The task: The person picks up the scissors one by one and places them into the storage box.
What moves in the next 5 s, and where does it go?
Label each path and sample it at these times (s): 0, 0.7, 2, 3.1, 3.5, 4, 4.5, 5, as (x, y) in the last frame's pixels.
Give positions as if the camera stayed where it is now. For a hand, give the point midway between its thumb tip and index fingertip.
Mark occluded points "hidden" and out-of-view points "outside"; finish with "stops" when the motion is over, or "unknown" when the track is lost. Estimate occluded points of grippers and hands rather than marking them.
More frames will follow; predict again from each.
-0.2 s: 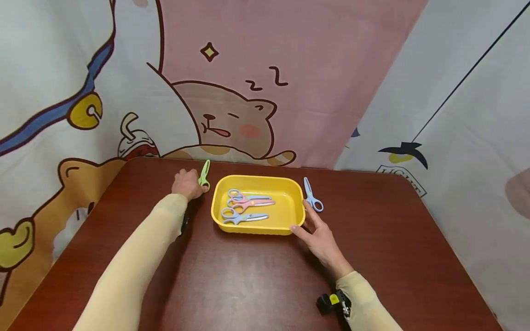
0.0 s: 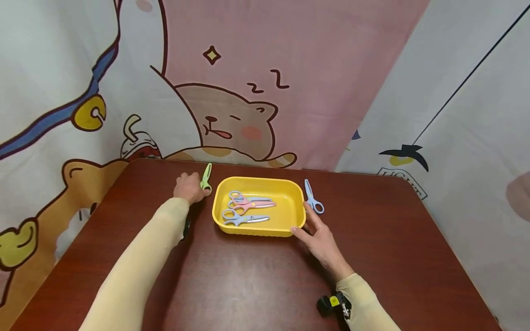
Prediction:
light green scissors: (205, 177) (205, 177) (208, 187) (203, 177) (206, 176) (209, 174) (216, 172) (221, 171)
left hand: (209, 188) (209, 191) (209, 191) (202, 179) (205, 177) (209, 175) (214, 172) (219, 170)

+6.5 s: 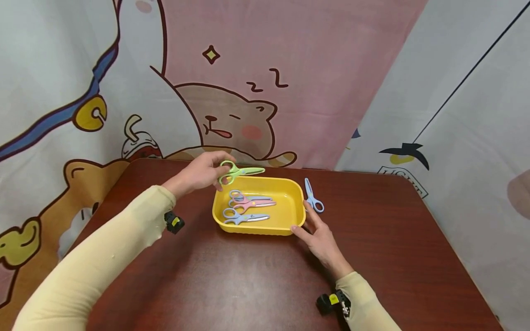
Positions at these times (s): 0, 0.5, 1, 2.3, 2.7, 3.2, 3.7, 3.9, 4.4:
light green scissors: (241, 172) (247, 173) (256, 174) (268, 185) (269, 188) (270, 190) (271, 194) stops
left hand: (240, 166) (246, 166) (254, 166) (266, 175) (268, 178) (268, 180) (267, 185) stops

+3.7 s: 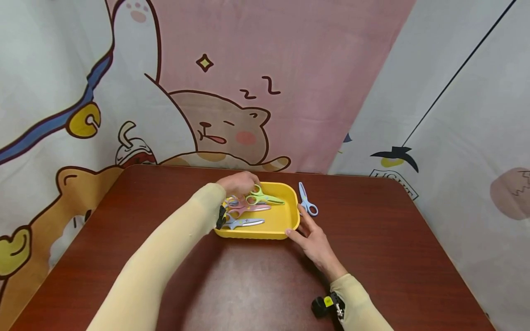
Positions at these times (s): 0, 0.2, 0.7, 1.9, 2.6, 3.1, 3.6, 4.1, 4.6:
left hand: (261, 189) (261, 189) (261, 192) (252, 184) (243, 190) (236, 195) (227, 201) (218, 206) (213, 209)

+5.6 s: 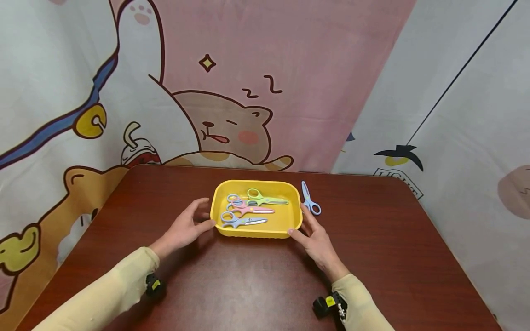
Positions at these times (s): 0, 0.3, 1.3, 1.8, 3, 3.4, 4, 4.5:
right hand: (301, 217) (301, 216) (300, 216) (301, 216) (318, 210) (321, 208) (323, 205) (318, 204)

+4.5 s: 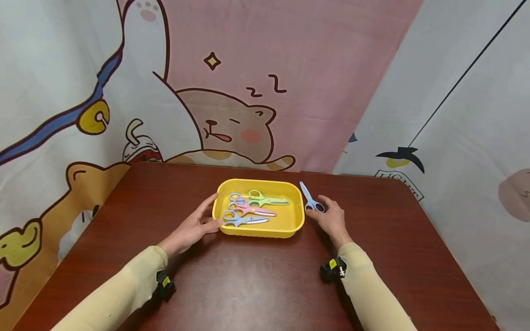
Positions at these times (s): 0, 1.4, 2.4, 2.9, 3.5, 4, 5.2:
right hand: (320, 204) (321, 206) (328, 204) (328, 205) (330, 204) (331, 203) (330, 199)

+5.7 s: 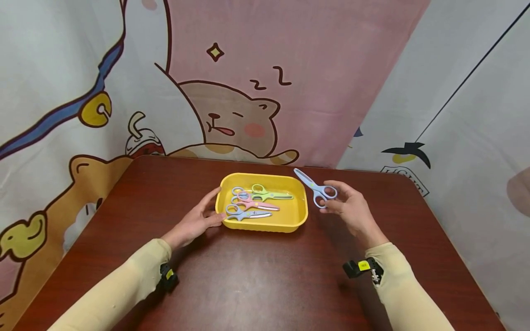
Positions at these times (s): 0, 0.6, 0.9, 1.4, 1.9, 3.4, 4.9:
light blue scissors: (313, 186) (308, 184) (303, 184) (297, 185) (290, 189) (279, 198) (273, 205)
right hand: (329, 193) (325, 190) (321, 191) (315, 192) (308, 194) (296, 201) (291, 203)

